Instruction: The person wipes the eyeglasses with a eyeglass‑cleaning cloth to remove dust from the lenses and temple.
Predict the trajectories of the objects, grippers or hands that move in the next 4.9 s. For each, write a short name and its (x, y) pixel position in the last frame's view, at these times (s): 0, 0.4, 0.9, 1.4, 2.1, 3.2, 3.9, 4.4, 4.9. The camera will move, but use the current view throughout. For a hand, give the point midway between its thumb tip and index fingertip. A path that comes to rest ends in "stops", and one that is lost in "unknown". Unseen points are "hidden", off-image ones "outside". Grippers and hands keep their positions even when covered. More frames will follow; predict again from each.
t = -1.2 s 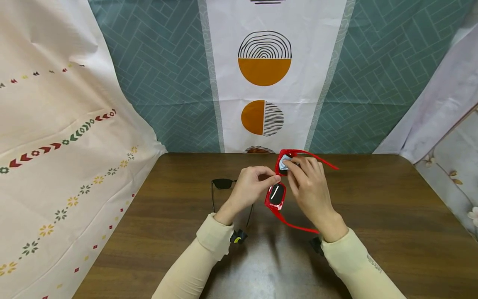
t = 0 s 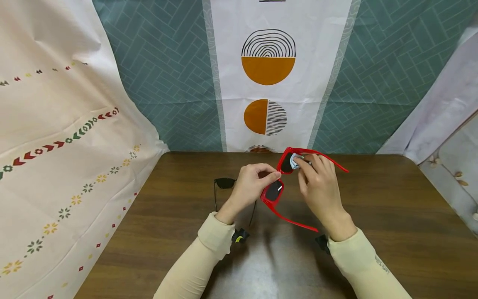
red-framed sunglasses: (281, 175) (282, 175) (282, 177) (276, 170) (272, 166) (270, 165) stops
light blue cleaning cloth: (296, 161) (292, 169) (287, 172) (292, 169) (271, 179) (278, 181) (275, 177) (273, 184) (274, 178)
left hand: (279, 176) (279, 175) (280, 178) (273, 170) (269, 165) (267, 164) (267, 165) (265, 163) (265, 162)
right hand: (296, 163) (292, 171) (287, 174) (292, 170) (272, 181) (277, 182) (273, 179) (274, 185) (274, 179)

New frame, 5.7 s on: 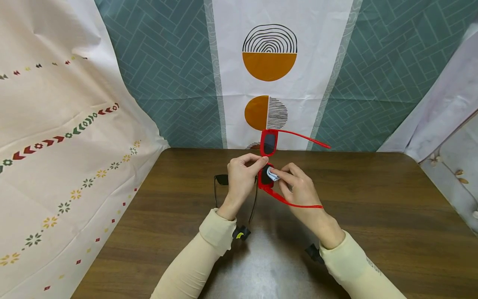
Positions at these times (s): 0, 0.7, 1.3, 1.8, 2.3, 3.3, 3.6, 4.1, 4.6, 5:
light blue cleaning cloth: (273, 174) (275, 173) (269, 176) (264, 186) (271, 187) (277, 174) (278, 186) (287, 176) stops
right hand: (273, 176) (275, 174) (268, 178) (262, 187) (270, 188) (278, 177) (278, 186) (288, 175) (287, 178) (290, 179)

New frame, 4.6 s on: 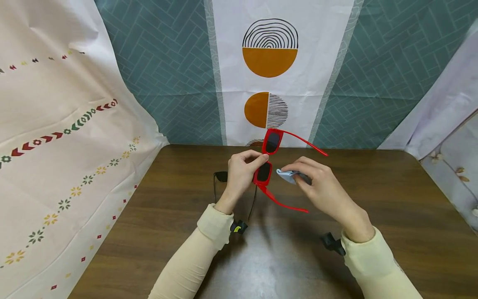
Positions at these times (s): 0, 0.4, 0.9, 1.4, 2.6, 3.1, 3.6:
red-framed sunglasses: (268, 157) (267, 157) (275, 155) (280, 161) (286, 171) (286, 176) (285, 177)
light blue cleaning cloth: (287, 175) (289, 176) (291, 178) (284, 199) (263, 249) (259, 255) (261, 261)
left hand: (266, 157) (265, 156) (273, 155) (278, 163) (284, 172) stops
right hand: (286, 176) (290, 177) (291, 178) (280, 198) (261, 252) (256, 261) (253, 266)

